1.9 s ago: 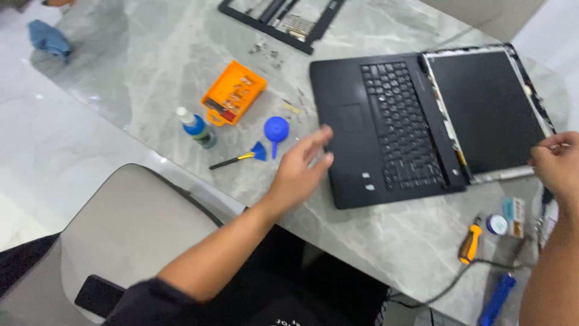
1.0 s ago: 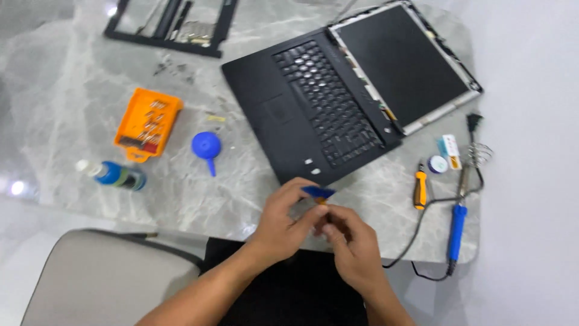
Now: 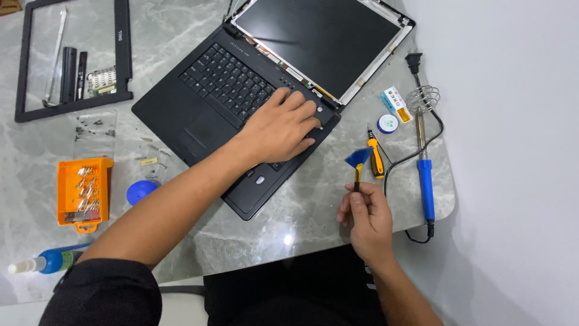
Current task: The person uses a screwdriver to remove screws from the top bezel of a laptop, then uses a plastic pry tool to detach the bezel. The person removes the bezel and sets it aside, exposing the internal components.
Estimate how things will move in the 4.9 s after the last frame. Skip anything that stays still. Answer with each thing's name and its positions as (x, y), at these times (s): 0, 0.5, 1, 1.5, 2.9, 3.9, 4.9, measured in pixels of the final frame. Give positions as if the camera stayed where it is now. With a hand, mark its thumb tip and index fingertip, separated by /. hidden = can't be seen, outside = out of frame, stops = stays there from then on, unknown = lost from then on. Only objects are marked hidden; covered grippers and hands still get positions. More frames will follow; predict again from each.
small blue fan brush with black and yellow handle: (358, 171) (352, 167) (341, 114) (330, 108) (335, 123) (314, 137) (315, 119)
black laptop keyboard and palm rest panel: (233, 118) (236, 119) (235, 118) (237, 123) (240, 115) (241, 122) (244, 123)
left hand: (314, 141)/(308, 125) (317, 125)/(311, 121) (309, 135)/(316, 120) (303, 127)/(304, 107) (303, 163)/(311, 136) (301, 189)/(307, 131) (298, 180)/(306, 117)
right hand: (357, 192)/(345, 190) (355, 187)/(343, 183) (346, 141)/(337, 150) (340, 134)/(329, 134) (344, 142)/(346, 154) (334, 143)/(326, 140) (339, 116)/(330, 115)

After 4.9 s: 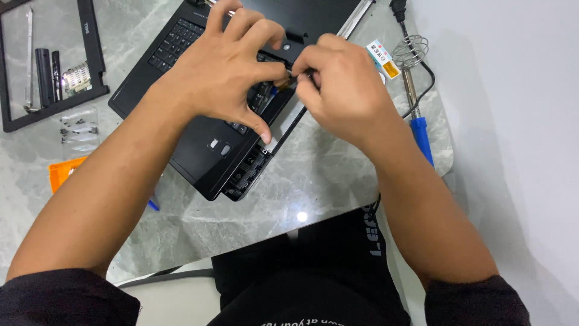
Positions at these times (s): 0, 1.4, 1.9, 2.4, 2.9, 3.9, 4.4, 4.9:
small blue fan brush with black and yellow handle: (283, 83) (276, 109) (286, 102) (272, 111) (264, 123) (269, 110) (257, 135) (279, 100)
left hand: (272, 152)/(273, 82) (264, 70)/(272, 91) (266, 60)/(265, 80) (266, 58)/(266, 80) (268, 59)/(266, 82) (271, 64)/(266, 80) (270, 67)/(269, 85) (263, 60)/(269, 82)
right hand: (305, 75)/(296, 76) (298, 113)/(289, 111) (316, 101)/(314, 101) (300, 116)/(292, 113) (289, 129)/(284, 126) (295, 114)/(291, 109) (281, 136)/(277, 132) (306, 111)/(299, 106)

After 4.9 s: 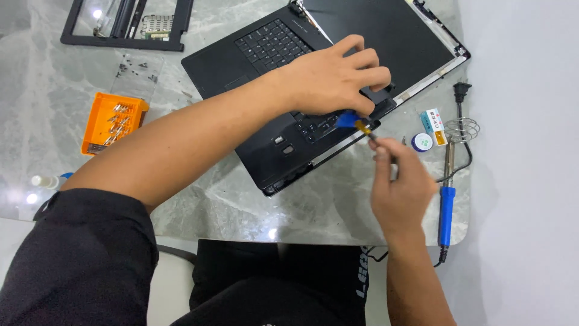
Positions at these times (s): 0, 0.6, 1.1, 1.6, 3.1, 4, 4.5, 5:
small blue fan brush with black and yellow handle: (364, 129) (351, 143) (357, 150) hidden (368, 148) (390, 131) (399, 125) (405, 122)
black laptop keyboard and palm rest panel: (284, 96) (282, 96) (285, 97) (279, 96) (267, 100) (271, 89) (274, 93) (272, 95)
left hand: (351, 89)/(350, 108) (356, 97)/(348, 111) (354, 97)/(346, 116) (349, 133)/(349, 128) (345, 126)/(341, 132) (291, 179)/(298, 165) (320, 159)/(319, 137) (340, 143)/(340, 109)
right hand: (384, 147)/(378, 140) (374, 157)/(364, 152) (377, 162)/(379, 156) (341, 161)/(332, 157) (337, 137)/(338, 151) (362, 116)/(368, 118) (374, 113)/(373, 116) (379, 108)/(375, 113)

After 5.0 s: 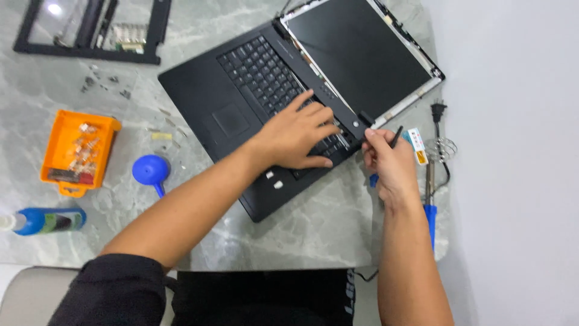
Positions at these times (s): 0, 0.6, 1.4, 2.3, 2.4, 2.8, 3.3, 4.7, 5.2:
small blue fan brush with black and yellow handle: (393, 145) (398, 134) (400, 129) (405, 138) (403, 138) (395, 140) (384, 143) (377, 149) (387, 148)
black laptop keyboard and palm rest panel: (261, 116) (267, 115) (270, 112) (297, 108) (308, 109) (337, 118) (331, 112) (326, 100) (321, 85)
left hand: (331, 166)/(331, 132) (345, 157)/(336, 128) (342, 155)/(342, 127) (339, 139)/(346, 112) (341, 127)/(347, 105) (344, 114)/(356, 88) (344, 104)/(366, 83) (337, 79)/(358, 59) (340, 68)/(365, 44)
right hand: (368, 131)/(364, 134) (372, 119)/(366, 126) (375, 116)/(369, 122) (381, 122)/(374, 116) (378, 130)/(374, 119) (354, 142)/(361, 126) (370, 122)/(378, 103) (361, 128)/(379, 99) (365, 128)/(386, 92)

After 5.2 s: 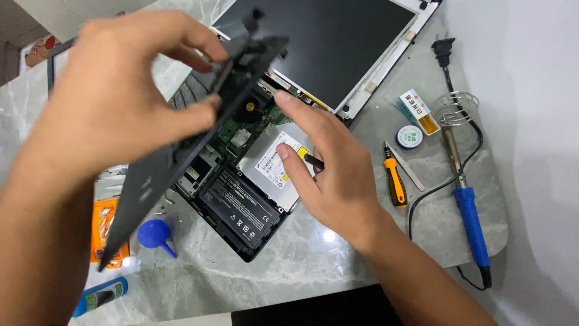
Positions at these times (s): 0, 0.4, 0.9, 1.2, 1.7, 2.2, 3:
small blue fan brush with black and yellow handle: (317, 163) (318, 160) (346, 192) (357, 204) (354, 216) (329, 216) (321, 213)
black laptop keyboard and palm rest panel: (185, 136) (208, 161) (201, 165) (192, 162) (177, 173) (190, 168) (198, 165)
laptop base chassis with battery and optical drive: (240, 168) (240, 168) (240, 168) (239, 182) (239, 187) (238, 200) (238, 200)
left hand: (206, 101)/(216, 63) (240, 138)/(241, 91) (240, 134)/(242, 85) (230, 131)/(220, 80) (216, 149)/(188, 95) (219, 155)/(194, 105) (225, 161)/(212, 127)
right hand: (283, 147)/(281, 99) (285, 147)/(286, 101) (342, 178)/(327, 151) (333, 165)/(338, 152) (326, 186)/(338, 174) (291, 161)/(280, 120) (286, 161)/(285, 132)

